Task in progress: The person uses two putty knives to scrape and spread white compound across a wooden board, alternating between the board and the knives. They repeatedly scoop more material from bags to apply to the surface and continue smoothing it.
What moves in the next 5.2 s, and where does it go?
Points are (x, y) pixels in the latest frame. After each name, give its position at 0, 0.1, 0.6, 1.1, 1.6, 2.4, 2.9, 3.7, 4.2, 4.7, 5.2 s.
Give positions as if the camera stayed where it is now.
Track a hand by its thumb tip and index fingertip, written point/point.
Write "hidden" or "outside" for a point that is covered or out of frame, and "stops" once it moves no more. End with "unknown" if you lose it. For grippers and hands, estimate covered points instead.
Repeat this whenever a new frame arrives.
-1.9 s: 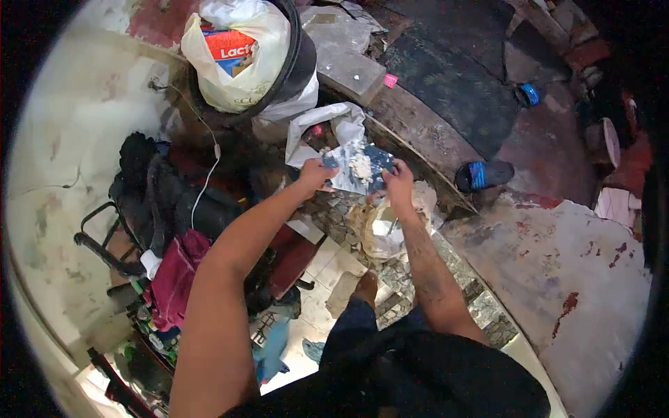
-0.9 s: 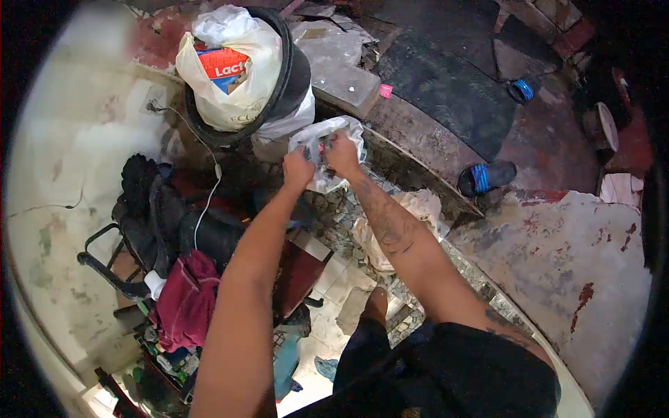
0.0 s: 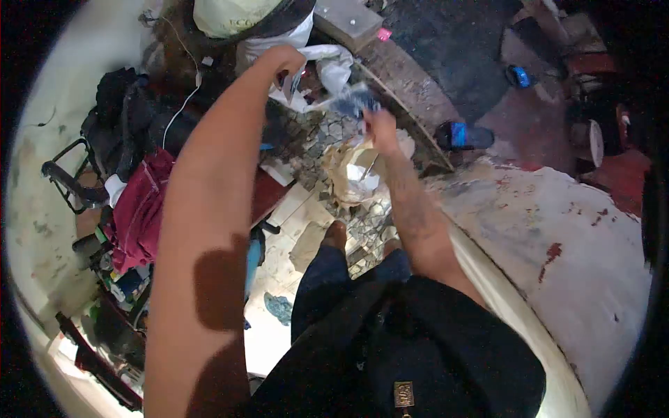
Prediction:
blue steel putty knife: (293, 82) (303, 98) (354, 191) (346, 212) (334, 219) hidden hidden hidden hidden hidden hidden
blue steel putty knife: (355, 101) (369, 128) (406, 178) (401, 200) (347, 214) (293, 259) (291, 261) (283, 274) hidden hidden hidden
compound bucket lined with beige plastic bag: (358, 170) (358, 170) (358, 170) (358, 170) (358, 170) (367, 159) (368, 161) (364, 185) (384, 249) (408, 255) (399, 291)
left hand: (296, 68)/(289, 70) (309, 55)/(300, 57) (361, 199)/(355, 196) (345, 227)/(340, 218) (341, 222)/(336, 216) (291, 262)/(284, 269) (292, 264)/(282, 272) (282, 277)/(271, 279) (293, 250)/(282, 247) (345, 205)/(340, 191) (376, 184)/(375, 170)
right hand: (363, 111)/(364, 118) (378, 137)/(379, 147) (409, 189)/(411, 194) (409, 209)/(418, 203) (380, 190)/(393, 185) (381, 180)/(384, 185) (368, 174)/(360, 178) (368, 217)/(370, 215) (387, 269)/(389, 268) (379, 271)/(379, 271) (371, 300)/(371, 300)

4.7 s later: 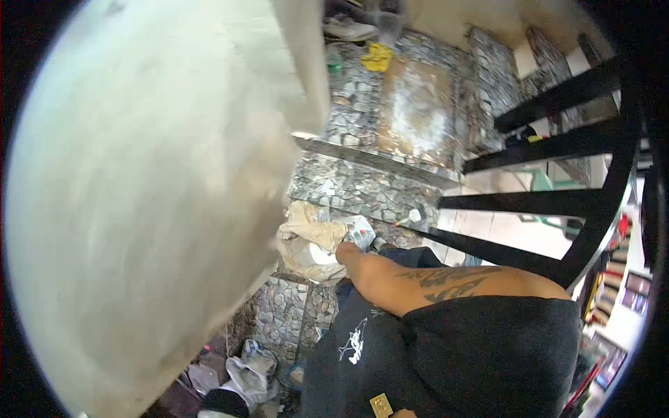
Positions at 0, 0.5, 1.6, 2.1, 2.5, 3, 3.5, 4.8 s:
compound bucket lined with beige plastic bag: (317, 245) (357, 222) (374, 205) (361, 206) (329, 213) (382, 208) (399, 206) (395, 205)
left hand: (303, 334)/(297, 341) (275, 322)/(268, 325) (287, 327)/(279, 330) (259, 306)/(252, 306) (267, 283)/(257, 283) (279, 283)/(269, 283) (274, 282)/(265, 280) (335, 195)/(339, 184)
right hand: (348, 260)/(349, 257) (381, 244)/(384, 242) (394, 229)/(397, 227) (384, 223)/(388, 224) (360, 215)/(361, 216) (412, 205)/(413, 207) (428, 191)/(428, 192) (445, 245)/(458, 223)

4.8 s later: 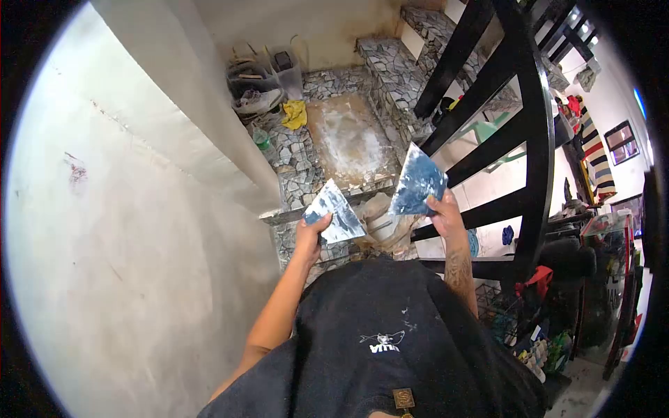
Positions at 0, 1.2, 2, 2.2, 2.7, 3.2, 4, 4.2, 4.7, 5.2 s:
blue steel putty knife: (333, 212) (291, 224) (350, 227) (339, 228) (311, 131) (340, 166) (335, 151) (336, 151) (334, 154) (332, 156)
blue steel putty knife: (418, 183) (333, 222) (435, 223) (448, 190) (408, 191) (384, 192) (340, 154) (337, 160) (333, 159) (335, 150)
left hand: (330, 215)/(328, 208) (283, 234)/(283, 229) (343, 231)/(341, 228) (329, 231)/(327, 228) (304, 135)/(299, 136) (333, 167)/(332, 166) (336, 158)/(329, 151) (333, 159)/(326, 152) (330, 161)/(325, 155) (334, 159)/(331, 151)
right hand: (426, 197)/(425, 180) (354, 232)/(328, 214) (443, 227)/(443, 218) (459, 203)/(460, 199) (420, 254)/(425, 253) (386, 195)/(385, 190) (347, 159)/(341, 150) (341, 165)/(336, 155) (335, 160)/(334, 156) (338, 149)/(337, 144)

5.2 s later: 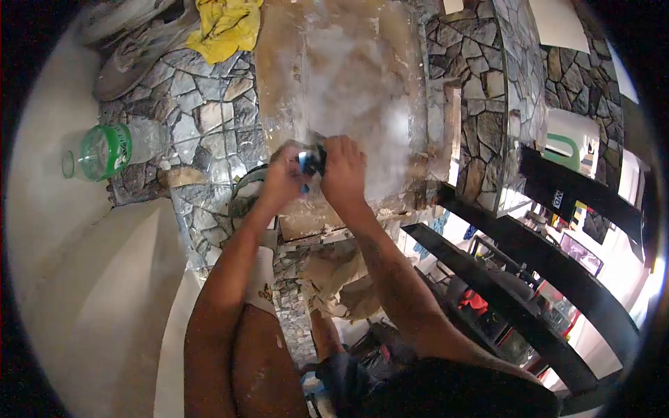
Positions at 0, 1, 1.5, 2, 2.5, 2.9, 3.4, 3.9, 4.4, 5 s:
blue steel putty knife: (305, 163) (333, 148) (323, 146) (334, 143) (334, 145) (319, 149) (328, 151) (339, 155) (344, 156) (308, 149)
blue steel putty knife: (320, 159) (337, 179) (339, 151) (341, 163) (333, 174) (327, 149) (344, 153) (385, 182) (394, 192) (403, 192)
left hand: (309, 173)/(306, 150) (300, 189)/(312, 168) (303, 187)/(312, 168) (303, 186)/(311, 168) (303, 186)/(310, 169) (300, 188)/(310, 168) (300, 184)/(310, 166) (324, 172)/(322, 149) (335, 156)/(325, 126) (344, 207)/(336, 207)
right hand: (329, 160)/(329, 143) (335, 184)/(329, 168) (350, 159)/(346, 136) (343, 174)/(343, 156) (338, 184)/(329, 167) (336, 164)/(324, 148) (350, 164)/(345, 146) (386, 196)/(388, 169) (395, 210)/(400, 187) (402, 208)/(406, 178)

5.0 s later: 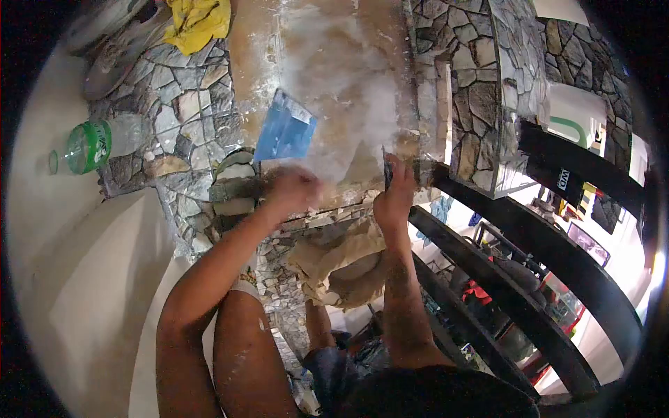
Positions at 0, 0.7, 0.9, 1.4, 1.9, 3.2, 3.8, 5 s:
blue steel putty knife: (285, 130) (291, 120) (306, 134) (317, 149) (305, 151) (304, 150) (329, 160) (326, 166)
blue steel putty knife: (387, 170) (371, 180) (375, 179) (324, 173) (319, 149) (316, 145) (370, 182) (359, 143)
left hand: (324, 188)/(317, 189) (303, 158)/(310, 143) (318, 180)/(326, 162) (304, 220)/(308, 193) (304, 231)/(311, 194) (298, 225)/(309, 195) (323, 148)/(330, 132) (323, 146)/(332, 132)
right hand: (387, 188)/(389, 155) (378, 199)/(371, 168) (375, 191)/(375, 161) (317, 186)/(311, 166) (326, 162)/(318, 141) (323, 154)/(316, 135) (372, 198)/(371, 165) (367, 164)/(367, 131)

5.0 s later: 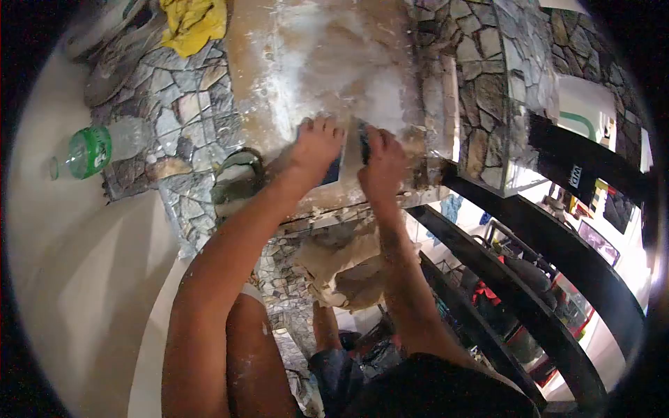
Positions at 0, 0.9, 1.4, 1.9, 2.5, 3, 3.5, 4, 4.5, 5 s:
blue steel putty knife: (329, 165) (349, 176) (311, 146) (313, 148) (312, 145) (308, 148) (308, 142) (301, 131) (308, 141) (296, 135)
blue steel putty knife: (363, 141) (377, 149) (372, 148) (372, 148) (371, 149) (327, 127) (290, 181) (287, 158) (298, 162) (289, 152)
left hand: (325, 145)/(334, 130) (329, 207)/(330, 202) (318, 190)/(323, 176) (294, 171)/(296, 155) (301, 184)/(302, 164) (296, 204)/(303, 185) (284, 219)/(293, 195) (286, 225)/(297, 194) (282, 217)/(295, 193) (287, 219)/(296, 192)
right hand: (371, 162)/(370, 128) (387, 212)/(388, 203) (364, 164)/(391, 175) (361, 160)/(388, 175) (358, 165)/(379, 173) (352, 145)/(347, 125) (316, 191)/(296, 164) (290, 161)/(286, 138) (302, 175)/(293, 152) (297, 148)/(293, 133)

